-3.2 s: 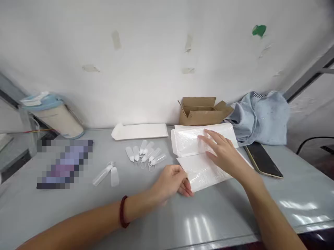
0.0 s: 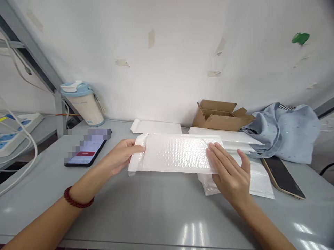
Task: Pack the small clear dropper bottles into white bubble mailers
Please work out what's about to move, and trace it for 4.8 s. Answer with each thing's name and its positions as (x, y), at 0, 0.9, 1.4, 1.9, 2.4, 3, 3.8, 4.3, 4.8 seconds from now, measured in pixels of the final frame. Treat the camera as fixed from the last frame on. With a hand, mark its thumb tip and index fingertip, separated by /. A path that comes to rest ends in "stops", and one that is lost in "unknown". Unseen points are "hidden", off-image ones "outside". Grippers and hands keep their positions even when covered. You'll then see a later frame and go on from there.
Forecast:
white bubble mailer: (176, 153) (198, 186) (200, 181) (201, 182) (203, 181) (204, 181) (203, 181) (203, 184) (202, 185)
small clear dropper bottle: (120, 164) (120, 164) (135, 160) (152, 156) (168, 171) hidden hidden hidden hidden
small clear dropper bottle: (132, 167) (132, 167) (132, 167) (132, 167) (132, 167) (140, 157) (159, 176) (171, 179) hidden
left hand: (147, 150)/(149, 150) (171, 182)/(164, 182) (134, 157)/(125, 164) (156, 157)/(154, 149) (170, 176)/(173, 168) (148, 156)/(147, 157) (157, 172)/(156, 170) (169, 176)/(176, 181) (169, 177)/(174, 185)
right hand: (222, 164)/(208, 150) (187, 188)/(181, 167) (193, 182)/(186, 164) (191, 182)/(185, 164) (193, 182)/(187, 163) (194, 182)/(187, 162) (193, 182)/(187, 162) (193, 185)/(186, 166) (192, 187)/(185, 167)

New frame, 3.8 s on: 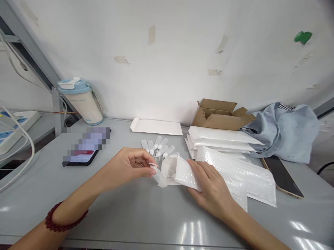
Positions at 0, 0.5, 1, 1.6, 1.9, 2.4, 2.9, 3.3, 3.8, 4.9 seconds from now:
white bubble mailer: (204, 180) (203, 183) (202, 185) (204, 180) (204, 180) (203, 179) (203, 183) (200, 187) (200, 192) (202, 186)
small clear dropper bottle: (159, 175) (171, 178) hidden hidden hidden hidden hidden hidden hidden hidden
small clear dropper bottle: (145, 145) (145, 145) (145, 145) (142, 149) (141, 149) (166, 168) (171, 176) hidden hidden hidden
left hand: (157, 171)/(156, 169) (169, 176)/(176, 180) (169, 176)/(174, 184) (135, 153)/(143, 152) (141, 153)/(144, 149) (165, 173)/(169, 165) (167, 175)/(168, 182) (170, 178)/(171, 181) (171, 193)/(168, 212) (163, 160)/(152, 177)
right hand: (193, 181)/(187, 162) (193, 184)/(186, 165) (192, 186)/(186, 166) (194, 181)/(190, 162) (194, 182)/(189, 162) (192, 181)/(188, 162) (192, 184)/(185, 166) (192, 190)/(183, 169) (189, 197)/(181, 175) (195, 195)/(177, 179)

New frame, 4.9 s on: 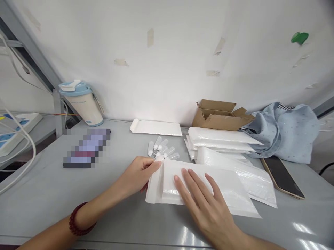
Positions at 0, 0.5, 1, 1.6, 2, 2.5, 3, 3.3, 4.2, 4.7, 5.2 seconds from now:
white bubble mailer: (201, 186) (213, 179) (234, 161) (230, 160) stops
white bubble mailer: (156, 127) (156, 127) (156, 127) (156, 127) (156, 127) (155, 130) (157, 129) (153, 122) (181, 144) (156, 194) (187, 195)
left hand: (162, 161)/(151, 178) (165, 182)/(178, 173) (184, 160)/(185, 166) (190, 147)/(187, 154) (147, 132)/(150, 132) (146, 135)/(144, 139) (147, 133)/(143, 138) (139, 126)/(141, 128) (144, 140)/(145, 137) (134, 162)/(136, 164) (167, 184)/(171, 178)
right hand: (194, 195)/(176, 180) (196, 185)/(182, 175) unknown

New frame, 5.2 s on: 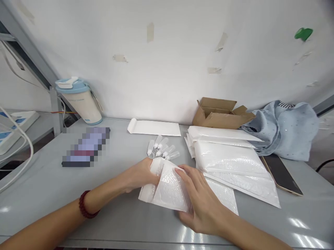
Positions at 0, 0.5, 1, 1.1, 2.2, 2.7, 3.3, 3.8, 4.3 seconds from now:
white bubble mailer: (188, 193) (193, 191) (194, 192) (193, 192) (194, 197) (195, 194) stops
small clear dropper bottle: (158, 142) (158, 142) (158, 142) (158, 142) (158, 142) (157, 142) (158, 173) hidden hidden
small clear dropper bottle: (163, 142) (163, 142) (163, 142) (163, 142) (163, 142) (163, 142) (163, 142) (163, 142) (151, 141)
left hand: (168, 182)/(171, 176) (159, 154)/(151, 158) (147, 150)/(142, 153) (146, 158)/(143, 159) (160, 162)/(154, 159) (149, 148)/(147, 154) (154, 170)/(154, 178) (154, 155)/(157, 156) (147, 149)/(148, 152)
right hand: (185, 208)/(175, 171) (189, 191)/(179, 168) (187, 191)/(179, 168) (186, 190)/(179, 168) (187, 205)/(174, 178) (187, 197)/(177, 173) (185, 195)/(176, 171) (185, 199)/(175, 173) (185, 195)/(177, 171)

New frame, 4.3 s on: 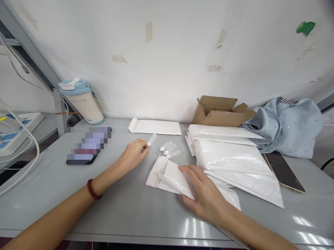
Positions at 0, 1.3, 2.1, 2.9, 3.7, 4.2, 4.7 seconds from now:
white bubble mailer: (193, 190) (192, 189) (191, 191) (192, 190) (196, 196) (202, 195) (242, 183)
small clear dropper bottle: (151, 140) (157, 165) hidden hidden hidden hidden hidden
left hand: (148, 148)/(148, 151) (154, 163)/(152, 163) (162, 172)/(164, 178) (159, 152)/(155, 169) (166, 173)/(163, 181) (153, 190)/(172, 179) (171, 161)/(167, 172)
right hand: (186, 192)/(177, 169) (186, 192)/(178, 168) (187, 198)/(175, 173) (184, 196)/(179, 169) (181, 212)/(166, 184) (192, 199)/(173, 185) (197, 175)/(190, 172)

